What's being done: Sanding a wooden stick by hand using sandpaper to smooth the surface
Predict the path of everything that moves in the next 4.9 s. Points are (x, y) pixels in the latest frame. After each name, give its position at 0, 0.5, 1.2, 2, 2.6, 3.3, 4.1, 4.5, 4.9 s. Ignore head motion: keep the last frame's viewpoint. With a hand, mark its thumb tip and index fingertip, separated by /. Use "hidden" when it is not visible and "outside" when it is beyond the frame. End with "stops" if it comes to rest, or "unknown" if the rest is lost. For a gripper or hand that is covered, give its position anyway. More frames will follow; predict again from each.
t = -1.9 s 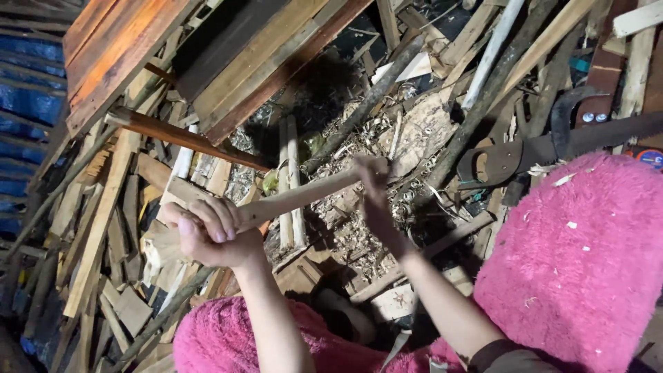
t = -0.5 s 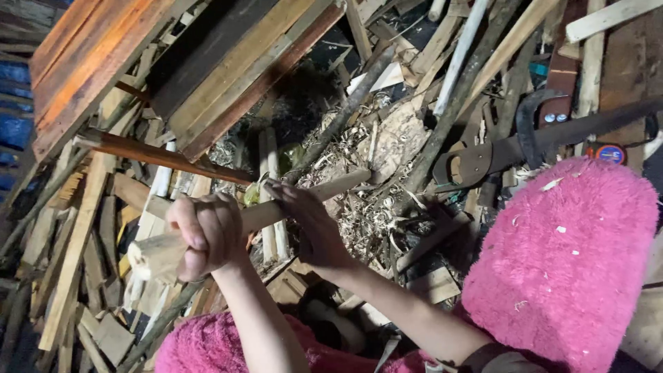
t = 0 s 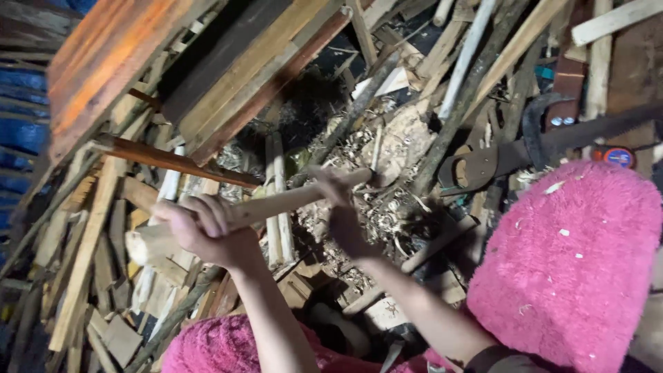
pale peeled wooden stick: (255, 210) (257, 214) (258, 225) (258, 241) (260, 238) (255, 240) (245, 257) (242, 253) (245, 258)
small dark piece of sandpaper: (319, 174) (317, 173) (280, 195) (292, 204) (346, 176) (358, 173) (350, 186) (254, 222) (307, 198)
left hand: (182, 211)/(197, 218) (174, 214)/(183, 230) (176, 238)/(203, 251) (205, 260)/(202, 271) (203, 280)/(201, 275) (174, 273)/(184, 272) (155, 307)/(184, 290) (160, 294)/(187, 285) (172, 297)/(192, 288)
right hand: (322, 193)/(302, 168) (320, 194)/(302, 165) (308, 233)/(264, 188) (319, 227)/(297, 193) (340, 182)/(338, 165) (354, 174)/(353, 168) (356, 190)/(347, 197) (281, 249)/(251, 225) (309, 209)/(296, 195)

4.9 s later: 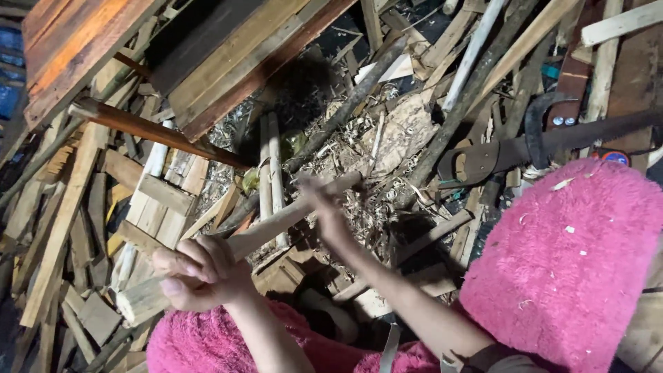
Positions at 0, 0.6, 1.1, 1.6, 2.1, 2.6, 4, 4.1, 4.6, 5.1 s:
pale peeled wooden stick: (245, 243) (254, 240) (249, 242) (242, 246) (251, 237) (252, 234) (249, 235) (247, 230) (242, 232) (253, 235)
small dark piece of sandpaper: (308, 184) (351, 179) (354, 176) (256, 207) (364, 168) (341, 177) (296, 191) (274, 194) (280, 190) (291, 195)
left hand: (167, 281)/(188, 273) (185, 267)/(203, 265) (175, 269)/(193, 270) (172, 285)/(188, 285) (175, 263)/(191, 273) (168, 264)/(189, 270) (158, 271)/(193, 261) (183, 229)/(193, 238) (160, 258)/(185, 251) (178, 265)/(202, 261)
right hand: (309, 196)/(296, 181) (346, 186)/(334, 172) (353, 188)/(346, 159) (266, 235)/(240, 212) (370, 193)/(364, 162) (342, 190)/(329, 170) (295, 210)/(286, 182) (293, 227)/(268, 201) (285, 219)/(268, 198) (301, 211)/(287, 189)

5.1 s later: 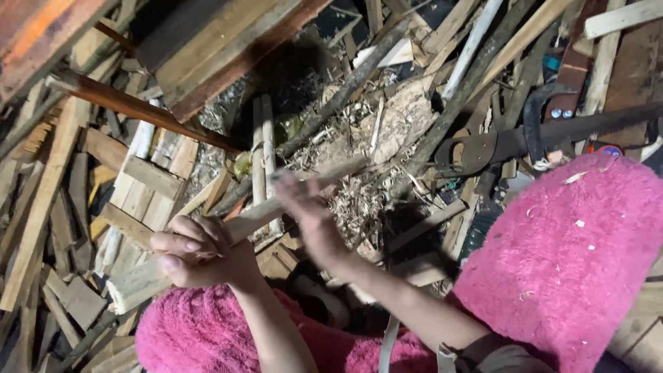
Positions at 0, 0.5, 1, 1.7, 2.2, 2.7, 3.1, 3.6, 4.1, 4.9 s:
small dark piece of sandpaper: (283, 183) (343, 165) (352, 155) (263, 209) (355, 162) (358, 161) (280, 196) (261, 194) (276, 195) (308, 178)
left hand: (160, 258)/(187, 253) (177, 247)/(200, 251) (170, 239)/(193, 250) (183, 257)/(209, 247) (187, 243)/(209, 241) (180, 255)/(204, 260) (186, 262)/(206, 259) (180, 260)/(188, 249) (191, 251)/(194, 258) (204, 252)/(216, 268)
right hand: (293, 201)/(278, 177) (339, 175)/(331, 154) (358, 185)/(351, 153) (275, 237)/(268, 216) (357, 194)/(345, 159) (350, 181)/(343, 147) (297, 213)/(279, 191) (284, 215)/(266, 187) (295, 224)/(269, 193) (333, 212)/(301, 182)

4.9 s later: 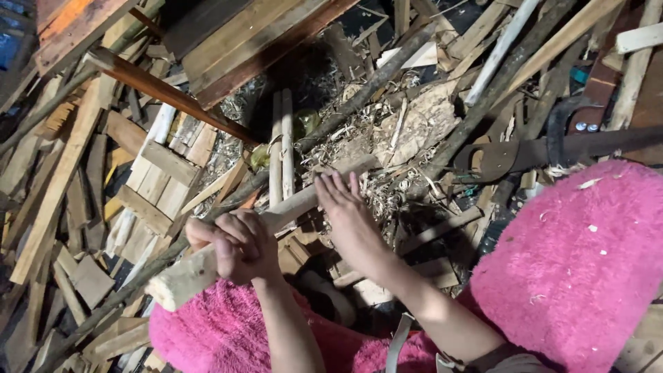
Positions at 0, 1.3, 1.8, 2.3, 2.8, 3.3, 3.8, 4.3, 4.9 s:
pale peeled wooden stick: (269, 222) (266, 220) (256, 220) (246, 232) (259, 238) (242, 228) (254, 229) (243, 219) (239, 224)
small dark piece of sandpaper: (325, 175) (353, 165) (309, 169) (341, 164) (277, 195) (261, 193) (320, 174) (355, 167) (351, 172)
left hand: (223, 242)/(233, 258) (221, 227)/(236, 251) (196, 234)/(196, 241) (201, 247)/(213, 261) (209, 235)/(233, 234) (186, 234)/(199, 236) (194, 238)/(213, 241) (174, 226)/(191, 236) (174, 232)/(195, 242)
right hand: (348, 210)/(318, 179) (341, 172)/(342, 157) (343, 196)/(300, 166) (355, 188)/(331, 159) (316, 219)/(283, 194) (280, 228)/(268, 197) (327, 192)/(315, 163) (360, 196)/(348, 166) (335, 186)/(335, 162)

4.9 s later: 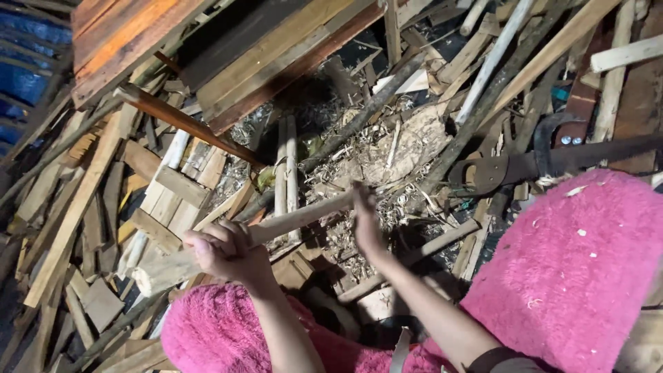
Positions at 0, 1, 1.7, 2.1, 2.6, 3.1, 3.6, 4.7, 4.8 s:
small dark piece of sandpaper: (358, 190) (301, 197) (350, 191) (346, 189) (349, 186) (361, 178) (354, 183) (362, 181) (346, 192)
left hand: (197, 240)/(215, 250) (226, 246)/(231, 243) (208, 257)/(226, 244) (204, 252)/(221, 241) (211, 262)/(229, 247) (184, 249)/(207, 240) (175, 250)/(196, 240) (180, 262)/(205, 254) (181, 262)/(207, 253)
right hand: (344, 203)/(344, 181) (312, 221)/(292, 195) (348, 207)/(339, 189) (345, 211)/(338, 184) (352, 207)/(341, 180) (359, 200)/(345, 175) (354, 201)/(337, 179) (370, 210)/(358, 176) (353, 215)/(335, 183)

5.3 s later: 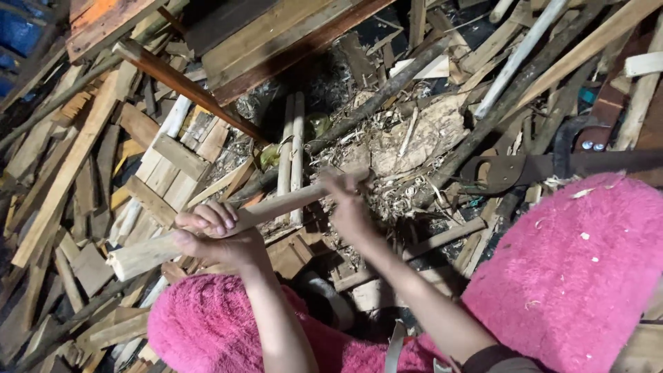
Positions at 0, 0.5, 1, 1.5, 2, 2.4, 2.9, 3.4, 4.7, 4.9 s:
pale peeled wooden stick: (247, 219) (251, 212) (251, 214) (235, 242) (244, 217) (253, 229) (243, 228) (245, 217) (237, 219) (252, 222)
small dark piece of sandpaper: (330, 179) (363, 170) (345, 170) (250, 190) (272, 189) (265, 191) (257, 184) (279, 172) (240, 187) (269, 199)
left hand: (172, 233)/(201, 227) (191, 220)/(227, 202) (199, 247)/(210, 169) (169, 252)/(165, 162) (187, 218)/(179, 149) (196, 223)/(201, 145) (187, 225)/(183, 151) (161, 235)/(165, 160) (205, 211)/(187, 180) (216, 211)/(200, 185)
right hand: (336, 202)/(311, 165) (362, 199)/(355, 172) (369, 211)/(346, 179) (305, 264)/(263, 225) (315, 261)/(283, 222) (307, 256)/(259, 217) (293, 242)/(243, 221) (318, 222)/(273, 214) (291, 242)/(224, 195) (313, 261)/(260, 212)

